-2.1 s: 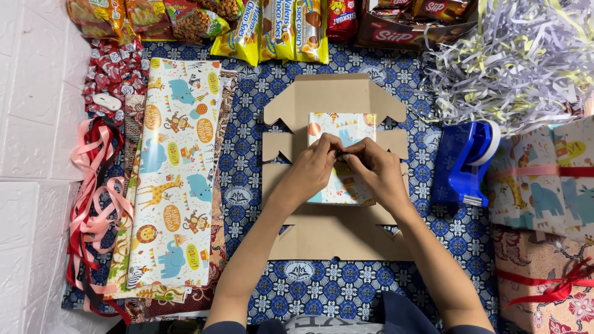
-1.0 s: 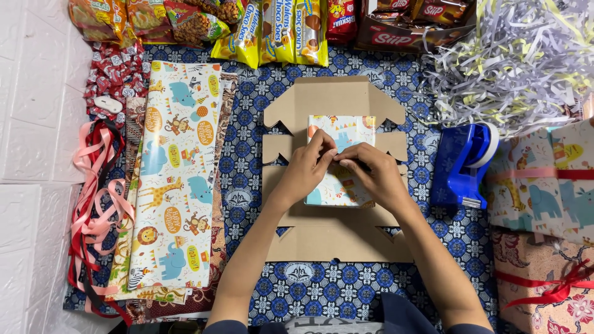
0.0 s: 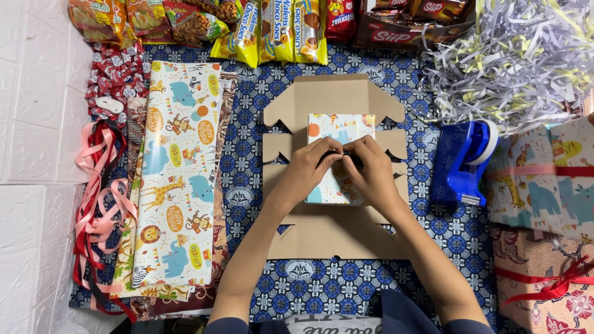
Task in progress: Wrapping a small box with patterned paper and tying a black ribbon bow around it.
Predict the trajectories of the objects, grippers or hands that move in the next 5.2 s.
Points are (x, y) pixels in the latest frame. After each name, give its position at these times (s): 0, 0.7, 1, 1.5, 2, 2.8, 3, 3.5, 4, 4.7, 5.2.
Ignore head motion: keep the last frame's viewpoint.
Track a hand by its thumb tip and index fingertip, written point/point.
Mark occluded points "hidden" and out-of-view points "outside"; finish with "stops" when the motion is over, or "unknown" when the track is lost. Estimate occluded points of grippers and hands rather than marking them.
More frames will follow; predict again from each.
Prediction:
left hand: (339, 155)/(342, 153) (327, 156)/(325, 153) (323, 157)/(322, 154) (322, 160)/(318, 154) (335, 176)/(337, 169) (318, 162)/(321, 161) (317, 167)/(318, 164) (305, 155)/(310, 155) (311, 150)/(303, 131) (307, 152)/(305, 127) (310, 156)/(297, 131)
right hand: (347, 154)/(345, 149) (360, 144)/(358, 144) (362, 145)/(361, 148) (361, 153)/(358, 142) (343, 182)/(332, 168) (359, 167)/(353, 168) (366, 160)/(359, 160) (376, 157)/(373, 160) (372, 160)/(384, 143) (372, 160)/(374, 130) (376, 158)/(380, 116)

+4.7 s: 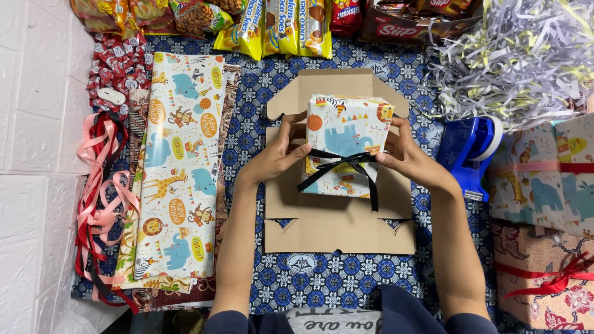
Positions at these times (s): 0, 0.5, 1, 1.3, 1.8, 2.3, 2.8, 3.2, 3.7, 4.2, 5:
black ribbon: (345, 160) (348, 157) (350, 146) (347, 140) (341, 131) (342, 138) (341, 133) (341, 133) (343, 137) (341, 135) (347, 133)
left hand: (312, 145)/(311, 120) (315, 149)/(302, 124) (319, 145)/(316, 105) (317, 132)/(313, 103) (330, 154)/(316, 148) (299, 136)/(295, 138) (325, 146)/(322, 133) (327, 133)/(327, 135) (337, 135)/(325, 142) (335, 132)/(332, 138) (333, 133)/(324, 138)
right hand: (377, 154)/(380, 124) (382, 152)/(386, 110) (381, 141)/(384, 106) (373, 136)/(379, 109) (362, 143)/(369, 133) (402, 122)/(404, 123) (374, 134)/(367, 116) (377, 127)/(374, 125) (354, 132)/(362, 136) (351, 136)/(355, 139) (368, 126)/(369, 140)

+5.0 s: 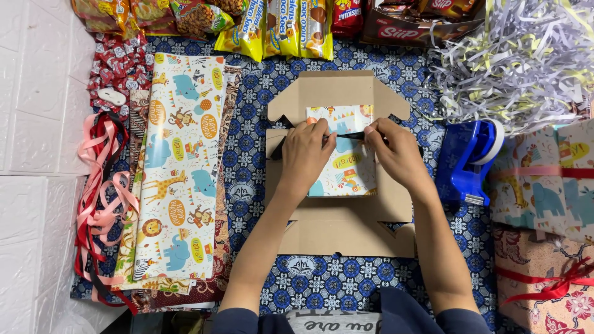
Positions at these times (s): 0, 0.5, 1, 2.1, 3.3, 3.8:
left hand: (334, 135)/(324, 140) (333, 135)/(324, 140) (337, 129)/(331, 142) (329, 133)/(344, 125) (339, 129)/(337, 130) (335, 125)/(335, 124)
right hand: (369, 128)/(369, 142) (355, 130)/(350, 139) (344, 138)/(340, 140) (355, 136)/(345, 128) (350, 133)/(346, 128) (346, 138)/(344, 136)

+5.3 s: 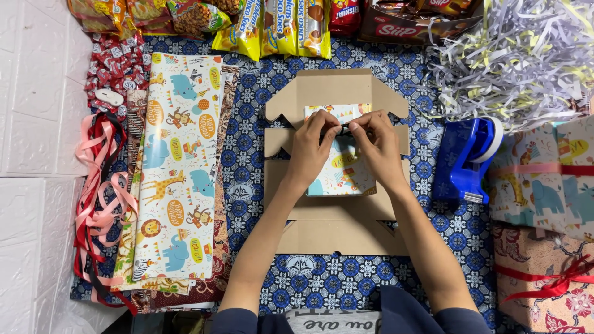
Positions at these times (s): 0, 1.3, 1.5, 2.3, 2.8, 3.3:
black ribbon: (344, 130) (344, 133) (345, 133) (344, 139) (344, 139) (337, 151)
left hand: (337, 124)/(336, 126) (323, 133)/(324, 119) (322, 133)/(329, 128) (289, 123)/(307, 122) (316, 149)/(302, 138) (303, 154)/(296, 130)
right hand: (355, 124)/(352, 126) (369, 128)/(367, 123) (373, 128)/(367, 122) (383, 140)/(382, 151) (374, 147)/(375, 139) (360, 168)/(372, 140)

